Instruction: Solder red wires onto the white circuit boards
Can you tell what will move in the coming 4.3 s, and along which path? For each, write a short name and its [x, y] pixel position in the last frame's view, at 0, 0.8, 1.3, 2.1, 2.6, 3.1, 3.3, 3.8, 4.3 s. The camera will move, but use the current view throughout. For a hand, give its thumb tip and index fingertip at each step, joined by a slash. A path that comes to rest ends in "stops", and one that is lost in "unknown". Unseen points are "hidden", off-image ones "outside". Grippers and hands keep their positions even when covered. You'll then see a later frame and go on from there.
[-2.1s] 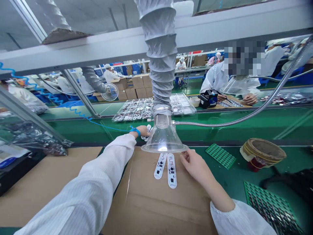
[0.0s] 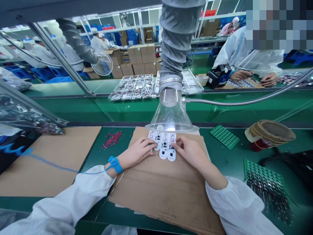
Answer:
white oval circuit board: [172, 147] [174, 148] [175, 150] [177, 153] [176, 151] [175, 146] [175, 152] stops
white oval circuit board: [164, 146] [164, 146] [164, 148] [166, 150] [167, 151] [168, 147] [168, 153] stops
white oval circuit board: [158, 139] [156, 143] [159, 144] [160, 151] [160, 150] [160, 145] [160, 153] stops
white oval circuit board: [152, 140] [149, 148] [151, 145] [153, 150] [152, 150] [153, 145] [153, 153] stops
thin silver solder wire: [122, 175] [139, 169] [148, 166] [147, 172] [154, 168] [162, 164] [157, 158] [144, 153] [131, 149]
left hand: [153, 153]/[158, 148] [139, 148]/[145, 145] [152, 156]/[161, 152] [150, 160]/[161, 160] [147, 151]/[153, 158] [165, 165]/[164, 169] [153, 157]/[149, 165] unknown
right hand: [173, 144]/[176, 144] [193, 139]/[198, 133] [171, 162]/[167, 153] [171, 165]/[169, 156] [169, 164]/[172, 154] [169, 163]/[174, 173] [189, 170]/[192, 184] unknown

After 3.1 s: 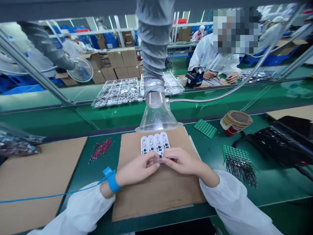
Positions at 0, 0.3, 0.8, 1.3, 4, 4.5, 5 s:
white oval circuit board: [151, 145] [151, 151] stops
white oval circuit board: [144, 146] [146, 153] stops
black soldering iron: hidden outside outside outside [181, 141] [177, 142] [174, 143]
thin silver solder wire: [156, 161] [150, 157] [136, 155] [123, 154] [128, 160] stops
left hand: [158, 162]/[157, 166] [146, 157]/[143, 166] unknown
right hand: [161, 159]/[167, 168] [179, 161]/[183, 173] unknown

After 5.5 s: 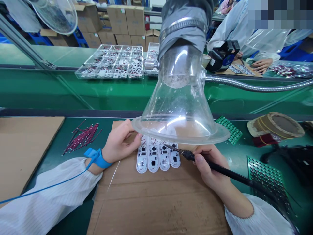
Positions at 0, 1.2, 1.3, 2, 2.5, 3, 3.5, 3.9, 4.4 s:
black soldering iron: [206, 163] [218, 162] [218, 157] [195, 159] [196, 159] [191, 160] [190, 161] [191, 160] [184, 161]
thin silver solder wire: [117, 166] [116, 167] [115, 166] [115, 165] [114, 165] [112, 165] [109, 164] [106, 165] [105, 168]
left hand: [140, 134]/[143, 131] [135, 128]/[134, 131] [135, 128]/[134, 131] [137, 132]/[135, 137] [135, 131]/[134, 135] [136, 132]/[136, 135] [132, 131]/[132, 132] stops
right hand: [194, 154]/[195, 157] [209, 148]/[208, 156] [202, 141]/[203, 154] [182, 149]/[182, 154] [184, 150]/[184, 154] [178, 151]/[179, 156] [176, 150]/[178, 155] [180, 151]/[180, 154] [171, 152]/[172, 155]

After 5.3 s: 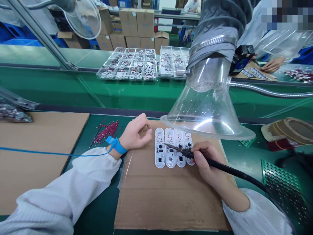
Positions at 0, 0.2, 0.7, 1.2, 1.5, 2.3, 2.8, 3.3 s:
black soldering iron: [204, 160] [196, 159] [194, 159] [193, 160] [200, 159] outside outside [275, 205]
thin silver solder wire: [131, 162] [129, 164] [128, 164] [129, 164] [130, 163] [131, 161] [146, 121] hidden
brown cardboard sheet: [175, 176] [175, 176] [175, 176] [175, 176] [175, 176] [175, 176] [175, 176] [178, 183]
left hand: [149, 129]/[149, 131] [150, 129]/[149, 132] [151, 130]/[151, 132] [149, 129]/[149, 131] [148, 126]/[148, 128] [146, 124]/[145, 125] [150, 124]/[145, 121] [119, 155]/[123, 155]
right hand: [192, 150]/[192, 154] [185, 149]/[186, 154] [181, 152]/[183, 154] [181, 152]/[182, 155] [189, 149]/[188, 151] [291, 137]/[277, 135] outside [231, 198]/[235, 184]

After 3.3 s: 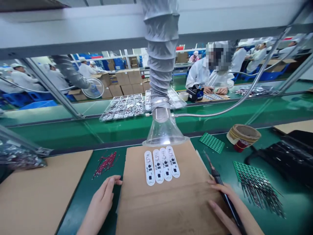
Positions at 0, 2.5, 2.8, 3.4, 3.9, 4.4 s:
black soldering iron: [221, 186] outside outside hidden hidden hidden
thin silver solder wire: hidden [150, 190] [148, 177] [128, 185] stops
left hand: [115, 177]/[119, 181] [151, 188]/[154, 194] [148, 177]/[150, 181] [149, 148]/[150, 151] [150, 152]/[152, 152] [152, 155]/[151, 156]
right hand: [210, 200]/[210, 185] [256, 165]/[250, 162] [185, 183]/[179, 167] [158, 152]/[159, 156] [164, 147]/[169, 154] [165, 146]/[169, 153]

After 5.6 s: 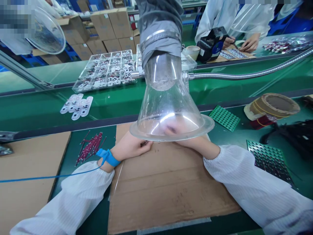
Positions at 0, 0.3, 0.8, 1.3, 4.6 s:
left hand: [152, 142]/[151, 143] [148, 142]/[148, 144] [148, 141]/[149, 142] [148, 141]/[141, 146] [151, 137]/[156, 136]
right hand: [166, 125]/[171, 134] [166, 126]/[171, 134] [170, 123]/[171, 122] [173, 114]/[175, 115] [170, 116]/[175, 122]

